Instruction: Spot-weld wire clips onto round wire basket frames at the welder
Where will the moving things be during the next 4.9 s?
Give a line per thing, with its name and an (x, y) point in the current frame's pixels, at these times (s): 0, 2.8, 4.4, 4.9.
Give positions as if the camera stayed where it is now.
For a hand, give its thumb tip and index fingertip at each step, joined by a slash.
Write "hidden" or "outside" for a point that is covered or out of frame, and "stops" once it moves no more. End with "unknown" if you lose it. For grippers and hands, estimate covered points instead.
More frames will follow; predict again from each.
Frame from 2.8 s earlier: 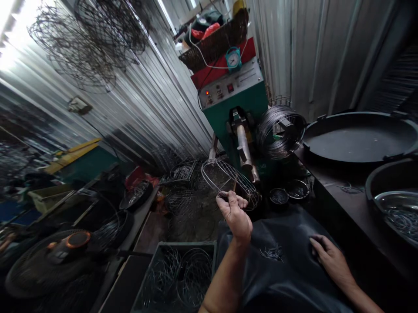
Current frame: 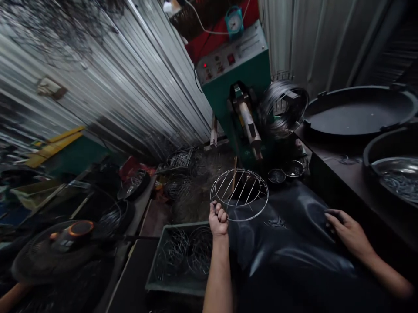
round wire basket frame: (240, 194) (236, 193) (293, 206) (264, 189)
long-nose pliers: hidden (296, 200) (332, 251) (313, 237)
left hand: (211, 200)/(216, 204) (222, 204)/(210, 196) (273, 219)/(266, 189) (259, 204)/(240, 185)
right hand: (327, 214)/(325, 213) (302, 208)/(296, 203) (334, 259)/(336, 260) unknown

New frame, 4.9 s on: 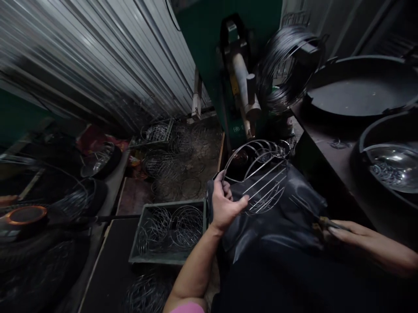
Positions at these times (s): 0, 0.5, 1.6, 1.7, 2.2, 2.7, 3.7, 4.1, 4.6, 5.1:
round wire basket frame: (256, 177) (237, 178) (233, 171) (233, 171) (236, 170) (232, 167) (214, 170) (223, 168) (228, 165) (234, 169)
long-nose pliers: (301, 227) (286, 216) (271, 209) (271, 209) (268, 207) (261, 196) (265, 202) (285, 187) (281, 186) (278, 198)
left hand: (249, 195)/(227, 171) (235, 196)/(208, 188) (238, 202)/(204, 195) (238, 201)/(203, 195) (244, 204)/(209, 200) (243, 196)/(211, 195) (208, 186)/(185, 176) (208, 181)/(191, 168) (217, 180)/(199, 160) (216, 188)/(198, 161)

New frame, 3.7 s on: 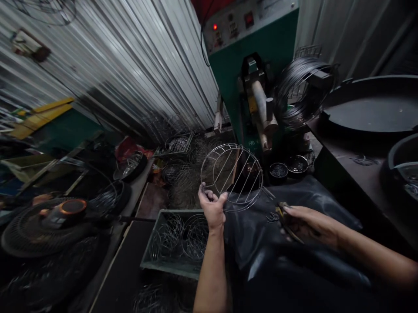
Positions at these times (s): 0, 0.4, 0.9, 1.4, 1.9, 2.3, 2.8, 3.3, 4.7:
round wire basket frame: (232, 177) (240, 177) (246, 173) (251, 177) (300, 181) (328, 188) (330, 191) (336, 195) (337, 203)
long-nose pliers: (281, 212) (303, 200) (298, 199) (296, 211) (347, 229) (365, 238) (357, 240) (355, 242) (351, 253)
left hand: (225, 191)/(206, 182) (226, 187)/(211, 175) (235, 187)/(219, 167) (234, 193)/(219, 168) (274, 195)/(263, 163) (299, 197)/(292, 163) (299, 198)/(295, 166) (299, 201)/(298, 168) (298, 204)/(299, 175)
right hand: (281, 209)/(281, 215) (306, 212)/(302, 204) (307, 205)/(305, 201) (305, 212)/(300, 211) (361, 242)/(356, 231) (376, 247)/(372, 242) (369, 249)/(365, 245) (365, 251)/(363, 248) (360, 263)/(357, 258)

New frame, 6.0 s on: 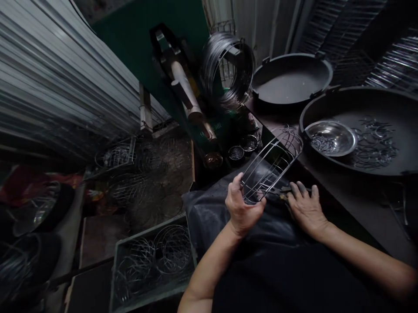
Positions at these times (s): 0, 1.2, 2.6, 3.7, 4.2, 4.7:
round wire basket frame: (272, 165) (251, 156) (246, 145) (206, 174) (193, 184) (194, 178)
long-nose pliers: (285, 194) (264, 178) (262, 175) hidden hidden hidden
left hand: (258, 193)/(240, 172) (243, 181)/(222, 165) (244, 164)/(227, 145) (195, 196)/(177, 191) (180, 204)/(176, 209) (185, 199)/(186, 210)
right hand: (290, 199)/(288, 194) (269, 180)/(266, 177) (262, 179)/(264, 173) unknown

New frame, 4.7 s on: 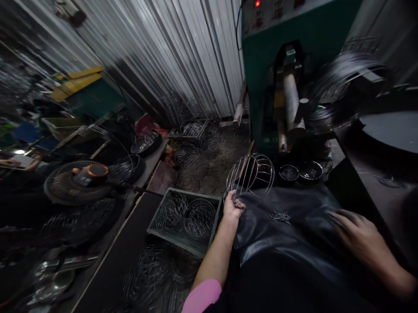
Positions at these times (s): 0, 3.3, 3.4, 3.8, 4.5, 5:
round wire basket frame: (250, 177) (280, 184) (285, 182) (286, 169) (276, 167) (275, 161)
left hand: (235, 190)/(232, 199) (249, 187)/(244, 176) (256, 185)/(251, 173) (260, 178)/(255, 159) (257, 177)/(254, 163) (260, 170)/(251, 158)
right hand: (329, 222)/(322, 215) (335, 216)/(336, 217) (337, 217)/(337, 216) (335, 215)/(334, 215) stops

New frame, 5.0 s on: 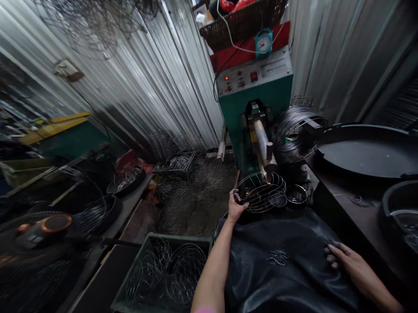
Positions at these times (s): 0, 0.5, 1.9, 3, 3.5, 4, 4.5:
round wire basket frame: (261, 192) (269, 199) (271, 199) (267, 200) (262, 186) (258, 180) (257, 181)
left hand: (248, 203)/(238, 190) (251, 207)/(242, 195) (252, 199)/(243, 193) (245, 202)/(238, 199) (246, 187)/(240, 193) (245, 180)/(238, 185) (243, 182)/(236, 187)
right hand: (326, 245)/(326, 247) (325, 244)/(326, 245) (325, 243)/(324, 243) (320, 238)/(320, 238) (301, 205)/(297, 205) (278, 191)/(275, 191) (273, 196)/(272, 197)

